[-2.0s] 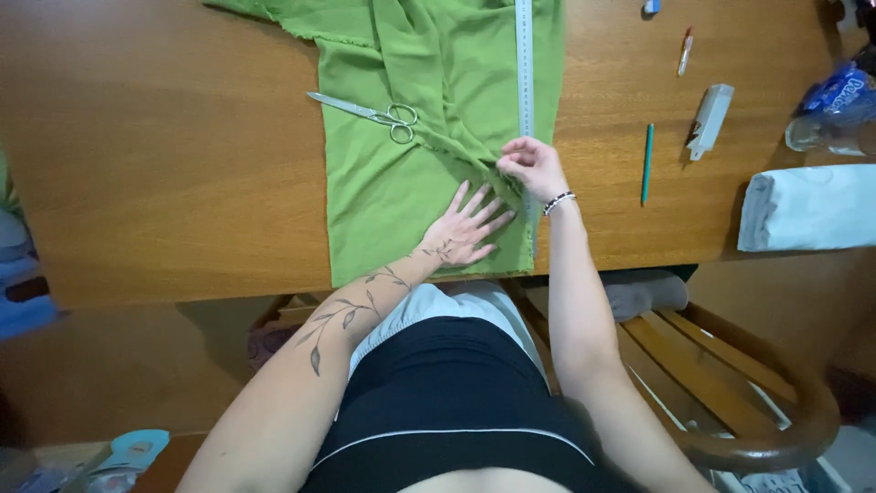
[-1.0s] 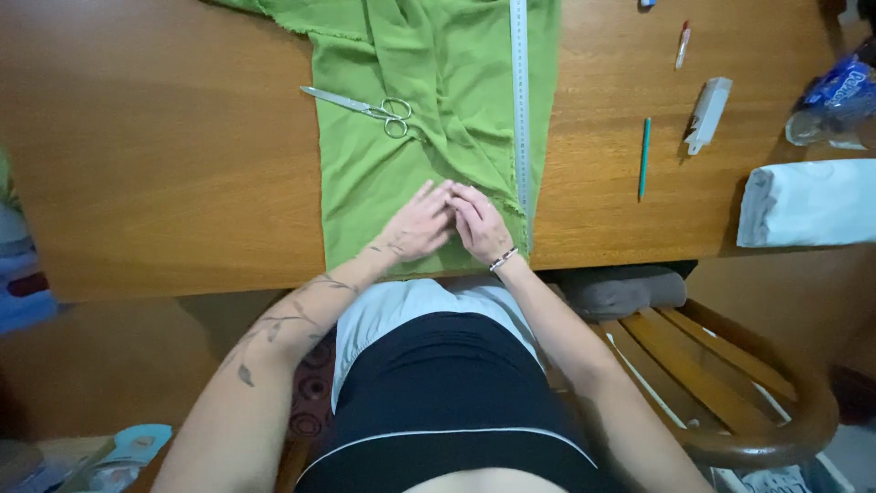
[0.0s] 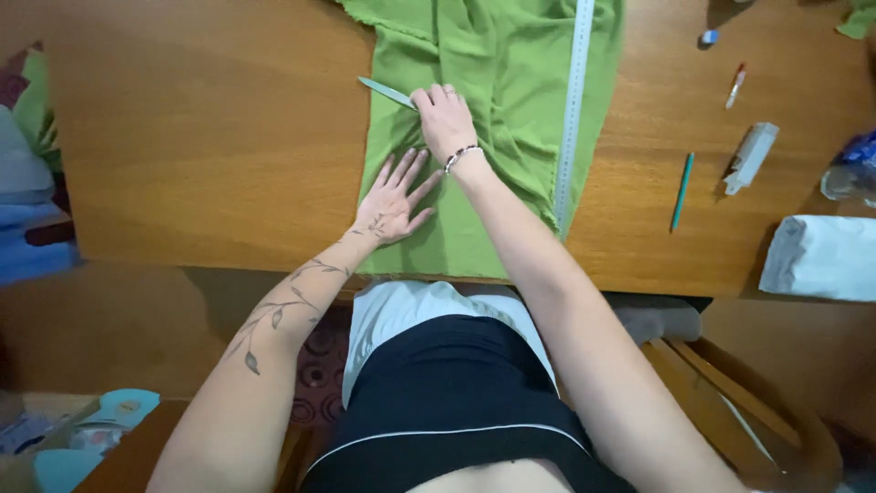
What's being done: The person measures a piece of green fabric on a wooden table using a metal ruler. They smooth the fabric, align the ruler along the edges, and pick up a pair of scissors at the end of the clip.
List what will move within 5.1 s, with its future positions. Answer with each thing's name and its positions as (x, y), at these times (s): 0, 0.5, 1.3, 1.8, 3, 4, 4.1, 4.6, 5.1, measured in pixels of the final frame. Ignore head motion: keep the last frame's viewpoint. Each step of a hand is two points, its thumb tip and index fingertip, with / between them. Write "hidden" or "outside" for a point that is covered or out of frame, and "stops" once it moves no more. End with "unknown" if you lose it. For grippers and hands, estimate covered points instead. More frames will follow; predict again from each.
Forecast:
metal scissors: (408, 101) (474, 31) (538, 61) stops
metal ruler: (575, 93) (575, 93) (575, 93) (575, 93) (579, 105) (642, 122) (639, 121) (638, 120) (642, 89)
left hand: (436, 210)/(442, 170) (434, 211)/(441, 170) (433, 192)/(434, 153) (437, 197)/(432, 152) (513, 209)/(518, 163) (518, 213)/(523, 173) (521, 223)/(525, 195) (483, 245)/(486, 241) (520, 263)/(521, 253)
right hand: (421, 106)/(417, 101) (479, 57)/(479, 48) (454, 212)/(453, 182) (525, 181)/(544, 156) (565, 122)/(586, 108) (638, 136)/(641, 135) (635, 135)/(639, 134) (630, 143)/(639, 140) (565, 169)/(582, 149)

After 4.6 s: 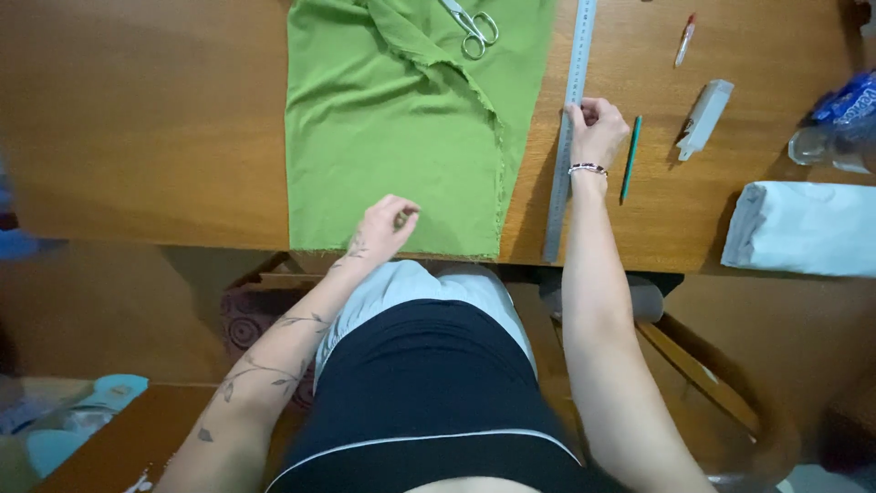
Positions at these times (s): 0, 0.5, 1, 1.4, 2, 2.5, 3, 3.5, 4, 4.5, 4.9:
green fabric: (408, 103) (408, 103) (411, 115) (411, 116) (411, 116) (392, 112) (335, 77) (295, 62) (175, 29) (200, 30) (204, 16)
metal ruler: (576, 82) (580, 27) stops
left hand: (416, 219)/(419, 214) (448, 235)/(450, 225) (473, 202)/(460, 191) (444, 189)/(440, 187) (445, 172)/(436, 190) (185, 140)/(181, 131) (29, 130)/(29, 129) (49, 141)/(43, 145) outside (23, 172)/(22, 171) (28, 164)/(32, 164)
right hand: (568, 107)/(577, 104) (493, 134)/(507, 113) (443, 131)/(456, 122) (423, 137)/(428, 125) (519, 159)/(517, 149) (489, 151)/(485, 142) (491, 141)/(496, 132) (289, 96)/(281, 83) (14, 174)/outside (53, 116)/(79, 108) (84, 128)/(71, 122)

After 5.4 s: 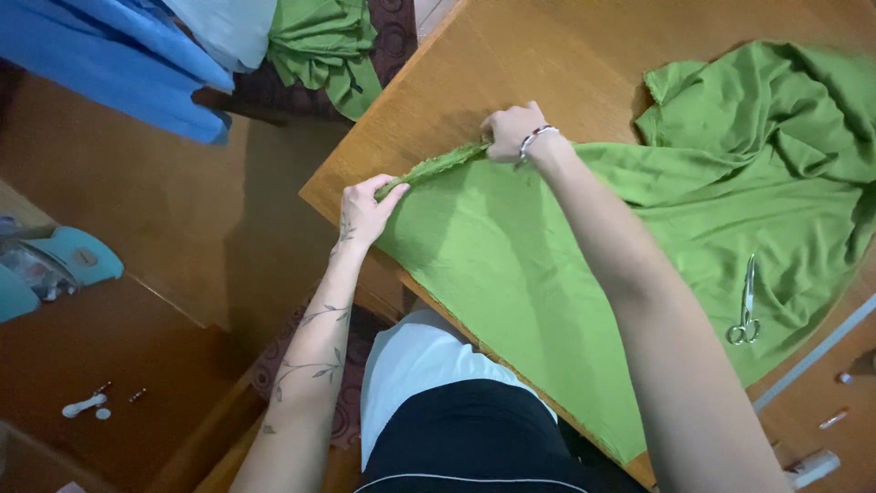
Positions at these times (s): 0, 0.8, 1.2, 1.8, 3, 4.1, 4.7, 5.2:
green fabric: (650, 226) (638, 210) (624, 199) (635, 194) (605, 194) (610, 215) (617, 217) (622, 231)
left hand: (405, 188)/(403, 185) (395, 191)/(396, 185) (397, 191)/(394, 188) (383, 182)/(378, 180) (352, 215)/(356, 205) (357, 227)/(346, 215) (353, 230)/(348, 219) (435, 295)/(437, 287)
right hand: (493, 148)/(491, 146) (564, 107)/(561, 96) (573, 73)/(570, 67) (452, 148)/(454, 131) (468, 129)/(472, 119) (548, 296)/(543, 295) (532, 298)/(530, 299) (457, 319)/(465, 311)

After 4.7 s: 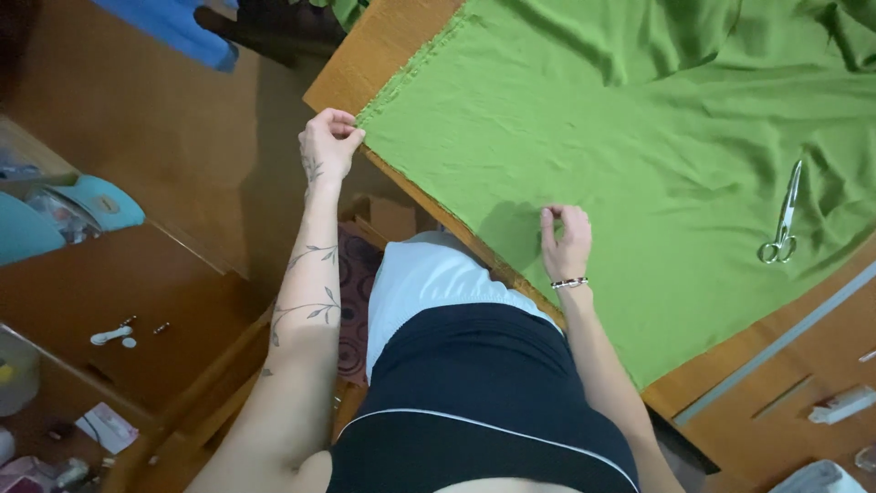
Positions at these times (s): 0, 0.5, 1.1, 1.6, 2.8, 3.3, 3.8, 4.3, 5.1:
green fabric: (643, 110) (649, 126) (648, 127) (650, 127) (649, 131) (642, 170) (627, 224) (624, 257) (626, 258)
left hand: (359, 135)/(354, 124) (445, 206)/(447, 197) (442, 208)/(442, 202) (441, 209)/(440, 206) (445, 217)/(444, 216) (487, 195)/(486, 152) (518, 251)/(520, 243) (595, 345)/(605, 312) (594, 372)/(614, 340)
right hand: (547, 209)/(545, 211) (468, 234)/(476, 224) (467, 226)/(469, 221) (466, 230)/(468, 227) (495, 217)/(494, 215) (527, 241)/(540, 212) (676, 335)/(693, 322) (651, 381)/(674, 365) (658, 368)/(680, 348)

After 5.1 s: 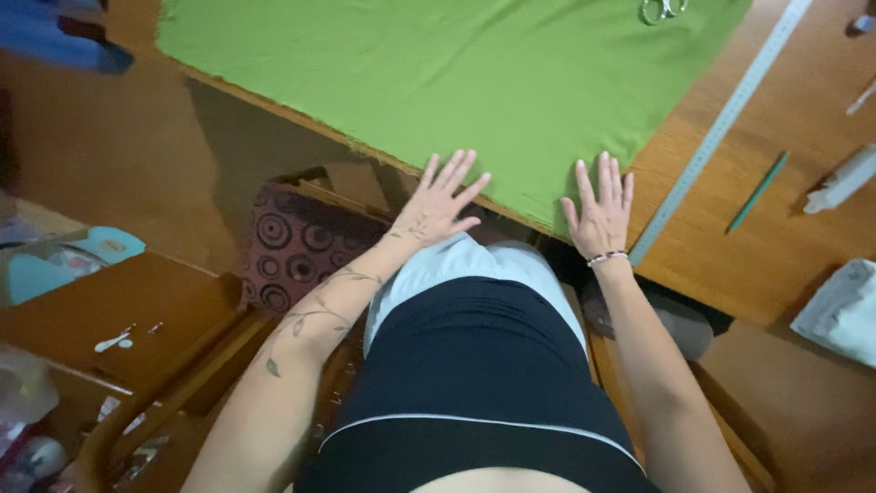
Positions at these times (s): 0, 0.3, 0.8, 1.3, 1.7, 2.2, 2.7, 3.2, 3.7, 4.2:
green fabric: (465, 75) (465, 70) (466, 69) (470, 68) (471, 43) (464, 33) (457, 55) (450, 70) (449, 74) (455, 76)
left hand: (484, 221)/(491, 176) (483, 211)/(486, 166) (359, 141)/(323, 97) (344, 124)/(298, 85) (288, 83)/(233, 56) (250, 59)/(192, 40) (384, 144)/(356, 98) (459, 213)/(455, 163) (448, 214)/(451, 170) (445, 211)/(444, 166)
right hand: (562, 197)/(577, 163) (566, 195)/(582, 160) (565, 196)/(582, 164) (560, 189)/(576, 156) (558, 189)/(572, 160) (548, 185)/(560, 158) (550, 197)/(560, 169) (475, 211)/(469, 180) (466, 203)/(457, 180) (472, 208)/(470, 181)

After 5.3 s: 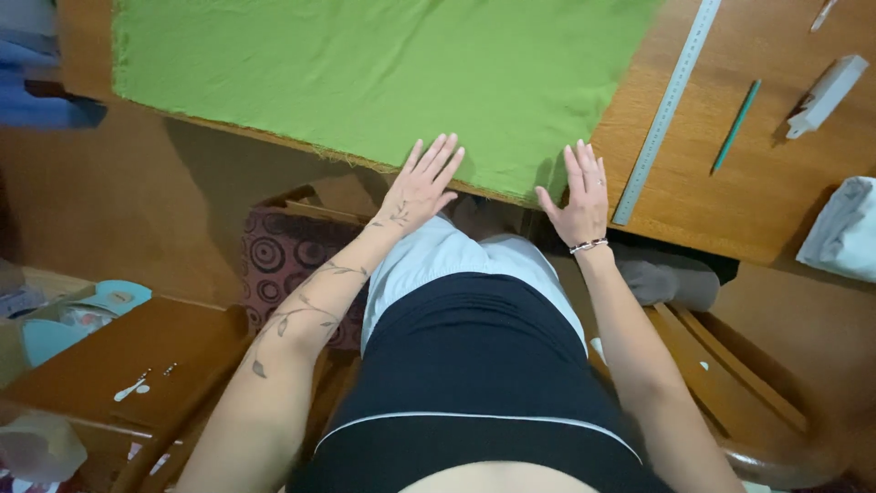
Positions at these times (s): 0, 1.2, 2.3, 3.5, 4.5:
green fabric: (390, 68) (401, 69) (395, 80) (397, 19) outside
left hand: (458, 195)/(465, 151) (441, 198)/(433, 149) (380, 102)/(344, 59) (196, 91)/(146, 63) (178, 94)/(132, 63)
right hand: (539, 186)/(567, 147) (541, 172)/(549, 143) (461, 161)/(462, 113) (316, 139)/(291, 108) (248, 164)/(221, 120)

